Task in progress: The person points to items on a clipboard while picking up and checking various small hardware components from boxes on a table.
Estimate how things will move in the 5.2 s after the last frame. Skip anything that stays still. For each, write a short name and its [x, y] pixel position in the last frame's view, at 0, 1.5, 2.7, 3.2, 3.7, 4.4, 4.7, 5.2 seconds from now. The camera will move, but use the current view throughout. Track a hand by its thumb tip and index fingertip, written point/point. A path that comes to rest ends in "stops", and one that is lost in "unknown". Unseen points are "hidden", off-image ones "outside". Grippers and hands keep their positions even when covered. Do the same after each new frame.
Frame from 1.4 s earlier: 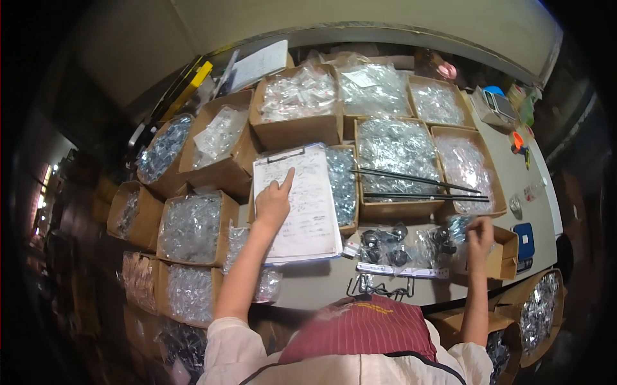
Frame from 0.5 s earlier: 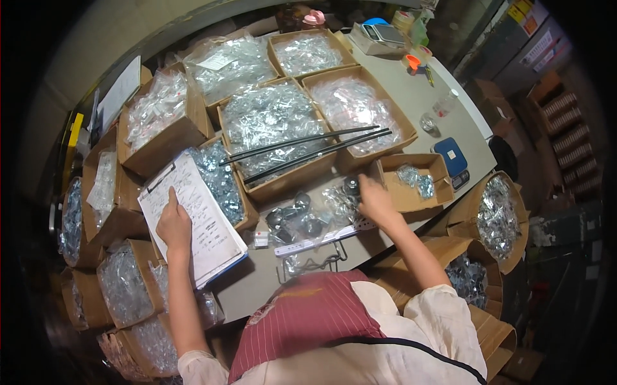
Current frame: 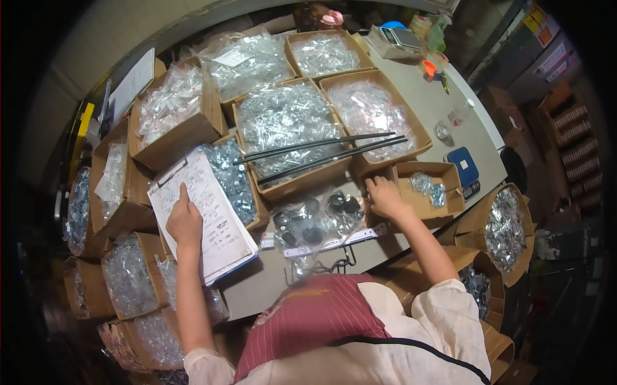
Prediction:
clear bag of metal hinges: [347, 211] [347, 211] [347, 211] [347, 211] [352, 217] [373, 214] [351, 229] [351, 229]
right hand: [373, 200]/[371, 184] [426, 189]/[423, 178] [349, 222]/[344, 212] [369, 218]/[368, 204] [360, 218]/[358, 215] [391, 201]/[391, 190] [376, 231]/[372, 216] [330, 266]/[318, 258]

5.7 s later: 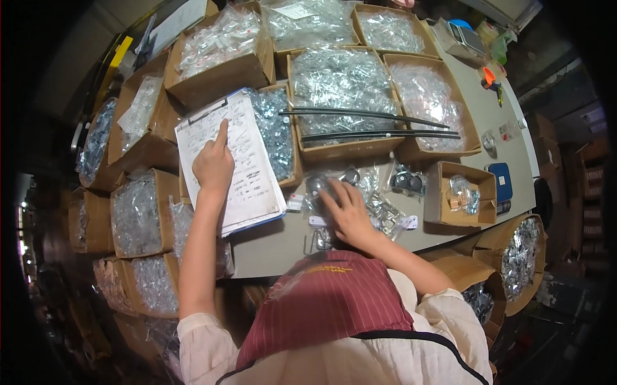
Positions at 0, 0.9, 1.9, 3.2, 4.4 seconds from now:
small bag of black casters: [408, 181] [408, 181] [408, 181] [435, 168] [421, 184]
right hand: [338, 217]/[327, 200] [351, 193]/[357, 175] [338, 202]/[342, 199] [439, 177]/[441, 163] [380, 190]/[378, 170]

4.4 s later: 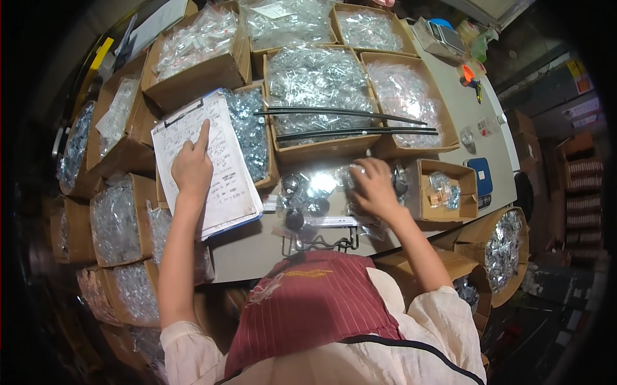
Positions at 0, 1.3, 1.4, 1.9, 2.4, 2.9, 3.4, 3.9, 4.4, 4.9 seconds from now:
small bag of copper parts: [438, 197] [438, 197] [438, 197] [438, 197] [438, 197] [438, 197] [438, 197] [425, 199] [429, 199] hidden
small zip bag of screws: hidden hidden [378, 172] [367, 175] [414, 176] [456, 192] [437, 194] [420, 201] [410, 204] [404, 201]
left hand: [199, 152]/[208, 123] [196, 152]/[206, 122] [195, 153]/[204, 122] [201, 156]/[209, 126] [194, 155]/[203, 124] [192, 154]/[201, 123] [192, 152]/[201, 123] [191, 153]/[199, 125] [187, 155]/[195, 126] [182, 154]/[188, 127]
right hand: [357, 188]/[354, 169] [384, 187]/[384, 183] [376, 188]/[378, 179] [378, 171]/[371, 172] [424, 194]/[413, 173] [463, 192]/[460, 184] [431, 204]/[431, 203] [427, 215]/[424, 213] [418, 213]/[412, 208] [414, 206]/[412, 200]

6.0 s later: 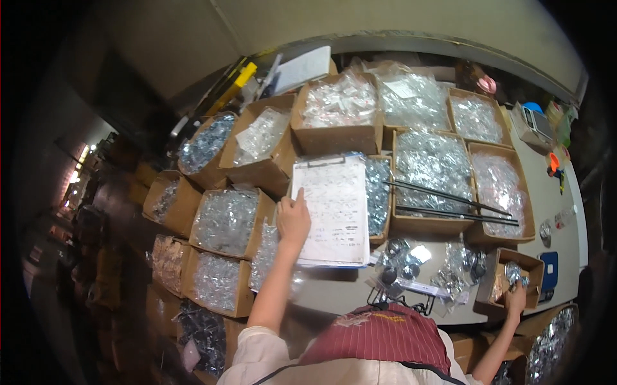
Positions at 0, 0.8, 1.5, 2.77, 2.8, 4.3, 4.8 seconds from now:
small clear bag of hardware: hidden [469, 264] [500, 235] [505, 269] stops
left hand: [303, 207]/[302, 191] [301, 204]/[301, 197] [305, 206]/[300, 189] [308, 203]/[314, 184] [308, 203]/[314, 184] [311, 204]/[324, 188] [313, 206]/[324, 188]
right hand: [508, 294]/[519, 280] [471, 269]/[470, 260] [503, 243]/[502, 240] [453, 310]/[454, 272] [453, 310]/[454, 272] [496, 272]/[498, 264] [450, 284]/[457, 275]

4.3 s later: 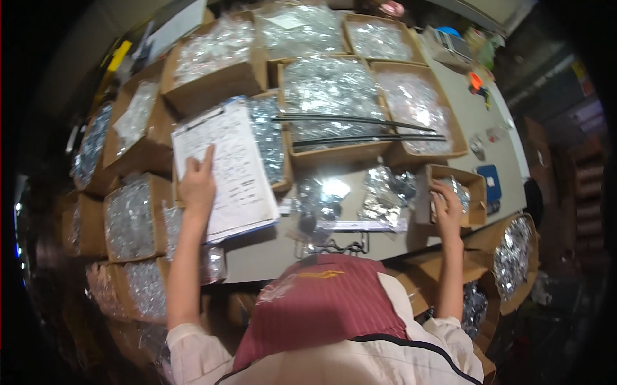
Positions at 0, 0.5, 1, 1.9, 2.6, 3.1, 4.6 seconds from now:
clear bag of metal hinges: [382, 206] [377, 204] [378, 202] [429, 197] [440, 188] [455, 197] [455, 197]
left hand: [206, 169]/[214, 147] [208, 170]/[215, 147] [207, 170]/[213, 146] [206, 169]/[212, 145] [204, 167]/[211, 143] [212, 171]/[217, 150] [226, 163]/[232, 142]
right hand: [435, 196]/[435, 187] [385, 216]/[390, 206] [387, 207]/[389, 192] [438, 194]/[422, 179] [452, 188]/[449, 186] [472, 207]/[478, 197] [379, 216]/[371, 207]

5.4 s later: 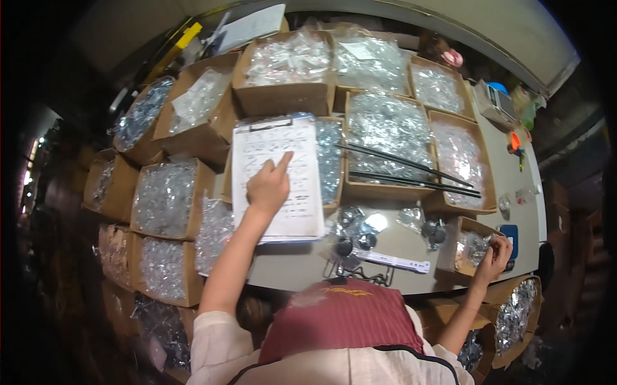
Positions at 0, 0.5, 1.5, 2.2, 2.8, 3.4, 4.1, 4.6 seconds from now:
large bag of black casters: [354, 233] [354, 233] [352, 229] [360, 231] [376, 226] stops
tiny bag of metal fittings: [488, 242] [459, 243] hidden hidden hidden hidden hidden hidden
small bag of silver parts: [411, 218] [411, 218] [411, 218] [411, 218] [411, 218] [411, 218] [425, 224] [486, 235]
right hand: [489, 249]/[492, 241] [453, 236]/[455, 227] [370, 231]/[366, 220] [368, 242]/[379, 222] [370, 294]/[362, 284] [387, 271]/[381, 261] [425, 228]/[433, 220] [488, 236]/[488, 230]

